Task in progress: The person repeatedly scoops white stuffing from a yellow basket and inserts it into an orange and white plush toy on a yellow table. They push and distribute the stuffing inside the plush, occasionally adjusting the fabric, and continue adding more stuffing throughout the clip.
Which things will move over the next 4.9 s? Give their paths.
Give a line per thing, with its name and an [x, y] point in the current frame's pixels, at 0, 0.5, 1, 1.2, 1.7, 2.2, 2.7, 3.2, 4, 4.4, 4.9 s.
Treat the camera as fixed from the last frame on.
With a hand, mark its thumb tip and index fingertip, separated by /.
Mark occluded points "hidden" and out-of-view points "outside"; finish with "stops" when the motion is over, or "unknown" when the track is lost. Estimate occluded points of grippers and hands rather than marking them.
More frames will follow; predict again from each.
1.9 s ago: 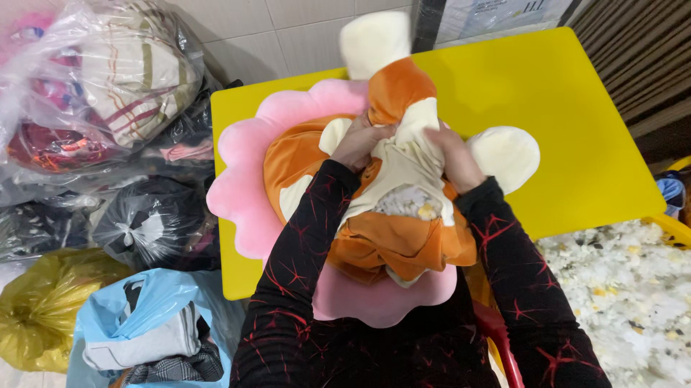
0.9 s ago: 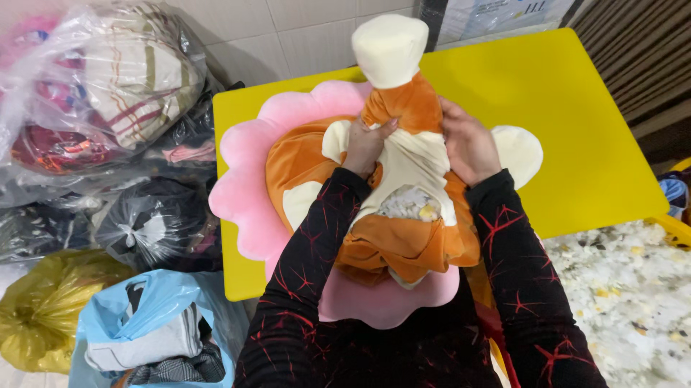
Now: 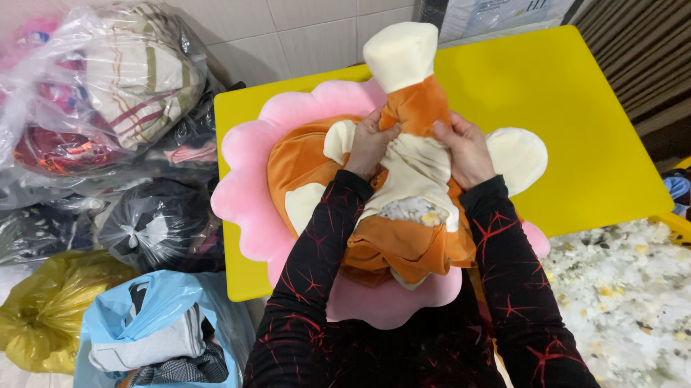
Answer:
orange and white plush lion with pink mane: [373, 198] [373, 197] [371, 199] [375, 201] [376, 203] [372, 188] [374, 183] [372, 190] [394, 127] [367, 175] [372, 174]
left hand: [400, 126]/[402, 106] [400, 124]/[401, 113] [415, 126]/[408, 98] [414, 126]/[414, 120] [406, 130]/[409, 122] [393, 92]/[363, 56] [379, 188]/[366, 176] [346, 246]/[340, 196] [302, 88]/[324, 58] [309, 211]/[342, 181] [377, 184]/[369, 131]
right hand: [436, 121]/[428, 107] [423, 117]/[426, 119] [425, 122]/[425, 112] [429, 121]/[432, 118] [430, 97]/[433, 82] [487, 109]/[499, 69] [481, 153]/[494, 157] [462, 233]/[479, 200] [579, 92]/[563, 69] [459, 213]/[456, 194] [464, 155]/[478, 156]

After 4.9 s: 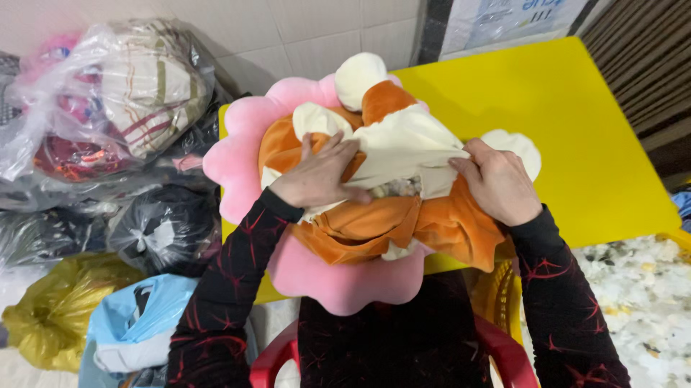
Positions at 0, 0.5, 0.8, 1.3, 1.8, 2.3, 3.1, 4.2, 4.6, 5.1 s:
orange and white plush lion with pink mane: [365, 181] [372, 187] [361, 187] [359, 185] [357, 187] [356, 187] [356, 189] [361, 192] [357, 196] [357, 188]
left hand: [370, 191]/[360, 139] [362, 210]/[355, 164] [361, 170]/[350, 164] [376, 151]/[372, 139] [379, 125]/[394, 132] [400, 142]/[397, 132] [377, 131]/[375, 122] [391, 141]/[395, 134] [355, 126]/[353, 119] [387, 147]/[386, 121]
right hand: [456, 160]/[471, 161] [453, 175]/[463, 171] [444, 160]/[459, 143] [455, 136]/[457, 125] [419, 152]/[418, 135] [431, 126]/[434, 97] [415, 129]/[425, 99] [405, 134]/[409, 120] [448, 115]/[467, 89] [462, 141]/[458, 140]

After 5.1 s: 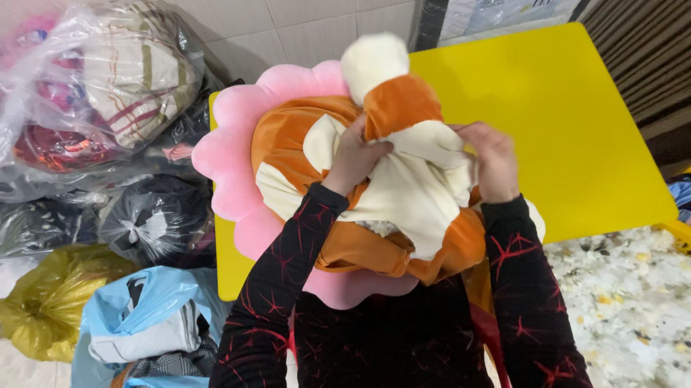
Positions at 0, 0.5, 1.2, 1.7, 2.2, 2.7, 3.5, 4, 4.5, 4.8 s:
orange and white plush lion with pink mane: [360, 183] [358, 181] [369, 177] [364, 158] [370, 191] [368, 189] [370, 187] [367, 185] stops
left hand: [391, 143]/[391, 116] [385, 128]/[381, 117] [342, 265]/[342, 174] [292, 144]/[297, 123] [331, 237]/[344, 214] [402, 193]/[366, 181] [404, 184]/[387, 137] [416, 140]/[405, 123] [412, 135]/[407, 138] [402, 118]/[405, 136]
right hand: [467, 138]/[463, 138] [410, 138]/[414, 124] [448, 217]/[445, 199] [460, 140]/[460, 125] [461, 181]/[466, 188] [445, 176]/[463, 144] [451, 162]/[456, 146] [427, 184]/[423, 148] [429, 158]/[424, 146] [434, 149]/[438, 152]

